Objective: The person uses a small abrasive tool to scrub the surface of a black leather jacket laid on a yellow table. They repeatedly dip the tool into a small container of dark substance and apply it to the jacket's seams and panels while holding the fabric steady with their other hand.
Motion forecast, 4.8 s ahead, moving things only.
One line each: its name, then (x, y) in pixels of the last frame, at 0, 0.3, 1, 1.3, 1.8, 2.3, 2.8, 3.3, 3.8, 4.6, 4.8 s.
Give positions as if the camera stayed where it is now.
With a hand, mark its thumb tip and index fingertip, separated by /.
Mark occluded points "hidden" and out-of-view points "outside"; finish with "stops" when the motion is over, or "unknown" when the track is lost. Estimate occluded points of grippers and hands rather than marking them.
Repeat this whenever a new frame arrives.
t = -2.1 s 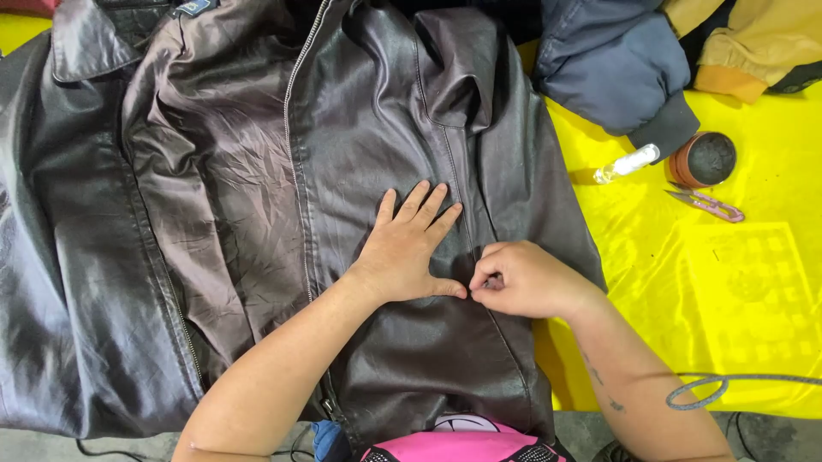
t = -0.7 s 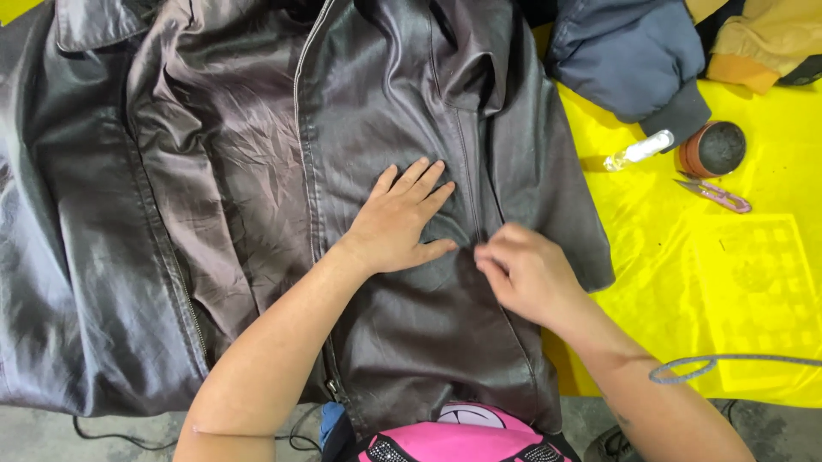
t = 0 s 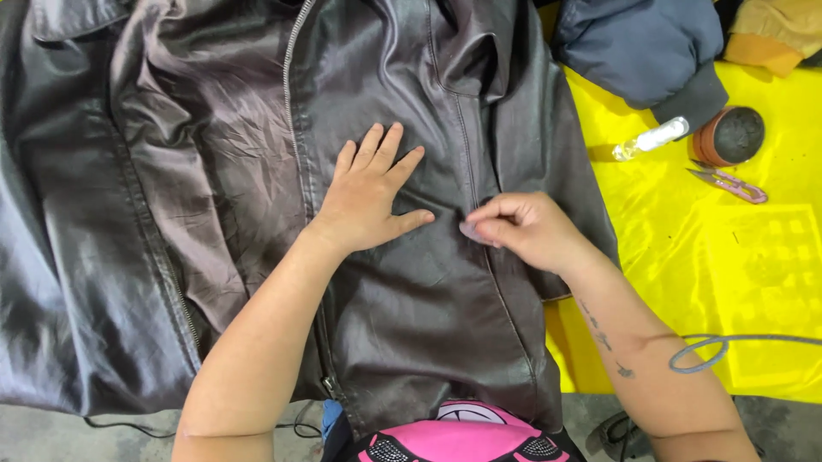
small purple-gray abrasive sponge: (477, 232) (481, 228) (488, 215) (485, 260) (485, 233) (492, 253) (506, 291) (476, 255) (492, 231) (435, 189) (433, 186)
left hand: (433, 217)/(417, 152) (432, 216)/(419, 152) (454, 235)/(470, 200) (460, 249)/(465, 204) (470, 284)/(465, 205) (469, 283)/(466, 204) (466, 281)/(466, 204) (397, 200)/(387, 133) (314, 105)/(322, 93) (306, 113)/(290, 128) (307, 123)/(293, 112)
right hand: (477, 229)/(466, 216) (489, 214)/(473, 211) (476, 222)/(475, 204) (487, 267)/(479, 259) (474, 239)/(474, 223) (496, 258)/(487, 244) (493, 301)/(491, 291) (469, 256)/(462, 250) (476, 230)/(474, 223) (430, 191)/(424, 179) (439, 183)/(427, 171)

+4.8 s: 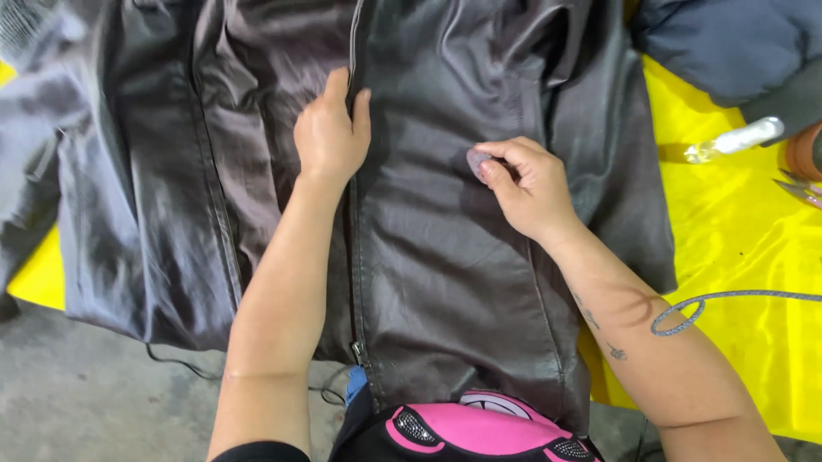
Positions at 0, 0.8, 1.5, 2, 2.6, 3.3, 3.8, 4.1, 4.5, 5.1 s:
small purple-gray abrasive sponge: (480, 166) (483, 155) (477, 154) (485, 157) (490, 160) (487, 152) (483, 171) (482, 149) (494, 203) (473, 186)
dark leather jacket: (344, 148) (332, 166) (344, 144) (348, 177) stops
left hand: (363, 93)/(350, 81) (419, 437)/(417, 421) (376, 372)/(359, 377) (402, 374)/(414, 357) (498, 277)/(496, 225) (443, 160)/(455, 123) (436, 157)/(452, 124) (438, 161)/(454, 125) (451, 169)/(458, 136) (441, 171)/(447, 131)
right hand: (487, 163)/(476, 150) (493, 152)/(477, 141) (486, 154)/(473, 144) (493, 154)/(483, 139) (484, 162)/(479, 152) (480, 155)/(479, 150) (472, 174)/(471, 167) (472, 153)/(471, 144) (476, 208)/(473, 205) (463, 193)/(460, 188)

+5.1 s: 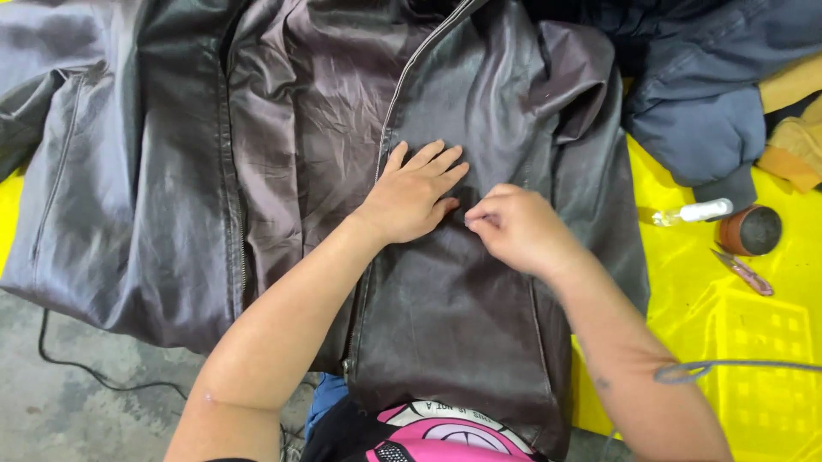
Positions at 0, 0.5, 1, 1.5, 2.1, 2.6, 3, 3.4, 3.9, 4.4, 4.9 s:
small purple-gray abrasive sponge: (483, 219) (468, 230) (442, 231) (390, 233) (378, 238) (386, 270) (385, 281) (392, 248) (429, 208) (468, 228) (479, 273)
left hand: (455, 201)/(464, 166) (449, 189)/(459, 159) (405, 137)/(383, 110) (395, 132)/(381, 120) (391, 123)/(371, 136) (391, 124)/(370, 138) (394, 128)/(378, 122) (392, 129)/(375, 120) (388, 125)/(372, 130) (389, 124)/(373, 125) (392, 127)/(376, 117)
right hand: (473, 224)/(470, 219) (460, 233)/(454, 226) (438, 231)/(434, 221) (382, 236)/(377, 230) (369, 237)/(368, 236) (369, 276)/(367, 276) (372, 285)/(373, 284) (385, 246)/(390, 244) (423, 208)/(420, 207) (455, 226)/(453, 227) (462, 275)/(455, 271)

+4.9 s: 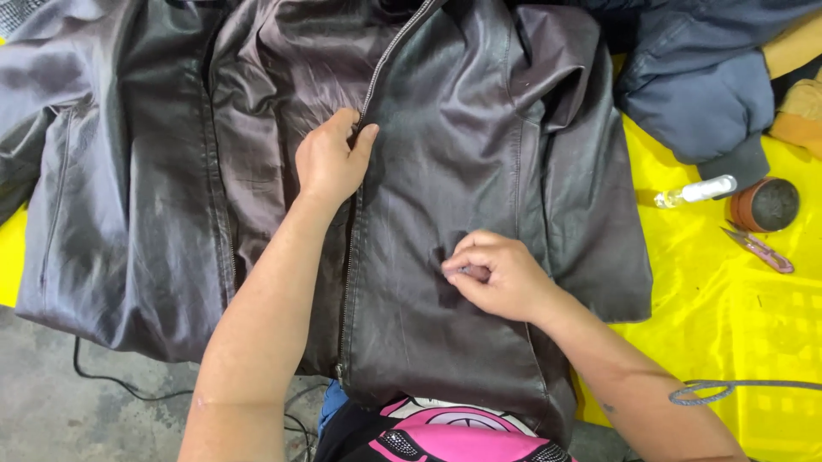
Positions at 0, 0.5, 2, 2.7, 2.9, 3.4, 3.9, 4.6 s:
small purple-gray abrasive sponge: (469, 271) (471, 179) (488, 83) (530, 174) (522, 177) (529, 181) outside (777, 203)
dark leather jacket: (344, 190) (346, 186) (351, 187) (359, 176) stops
left hand: (374, 131)/(358, 122) (361, 129)/(349, 105) (401, 59)/(358, 1) (508, 249)/(497, 172) (506, 249)/(497, 170) (520, 282)/(510, 213) stops
right hand: (452, 274)/(445, 270) (464, 178)/(462, 163) (486, 90)/(485, 81) (519, 169)/(519, 157) (508, 179)/(514, 162) (513, 183)/(521, 168) outside (773, 201)/(767, 202)

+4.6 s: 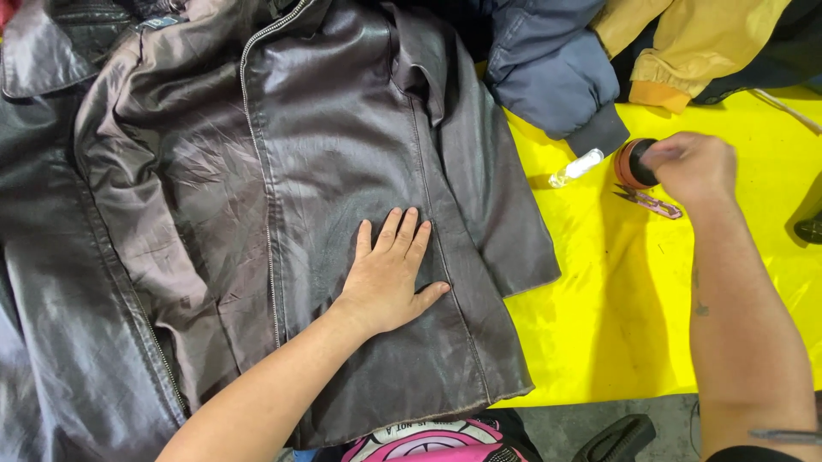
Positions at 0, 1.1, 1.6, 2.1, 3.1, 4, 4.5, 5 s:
small purple-gray abrasive sponge: (658, 157) (646, 160) (632, 203) (458, 252) (455, 249) (461, 255) (468, 278) (465, 278)
left hand: (448, 285)/(426, 222) (449, 285)/(427, 222) (447, 289)/(430, 223) (444, 302)/(432, 233) stops
right hand: (654, 156)/(650, 157) (651, 157)/(643, 158) (640, 191)/(640, 166) (454, 260)/(450, 239) (454, 253)/(450, 239) (447, 262)/(448, 248) (457, 285)/(451, 280) (452, 283)/(448, 279)

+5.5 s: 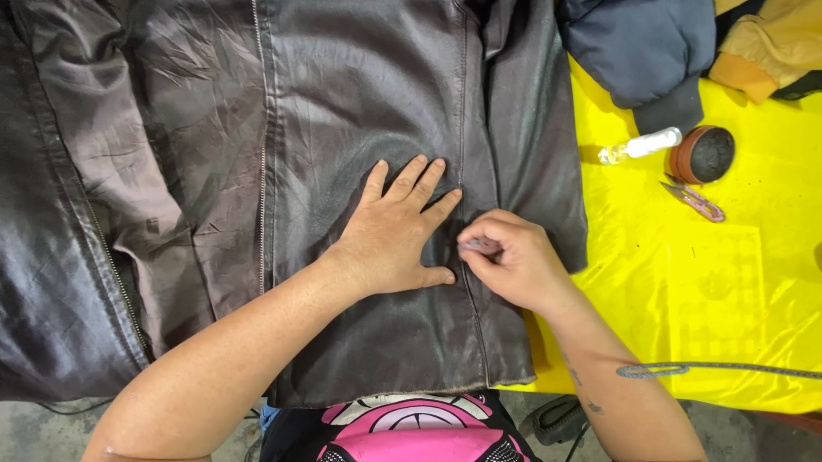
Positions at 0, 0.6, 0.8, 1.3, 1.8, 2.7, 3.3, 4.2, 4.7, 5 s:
small purple-gray abrasive sponge: (479, 245) (473, 248) (473, 230) (471, 253) (473, 260) (472, 234) (473, 230) (485, 235) (475, 226) (475, 252)
right hand: (464, 252)/(459, 240) (458, 255)/(455, 243) (461, 230)/(461, 219) (455, 265)/(455, 250) (453, 279)/(459, 261) (455, 235)/(460, 229) (461, 232)/(465, 225) (468, 243)/(480, 232) (457, 231)/(469, 222) (455, 265)/(464, 251)

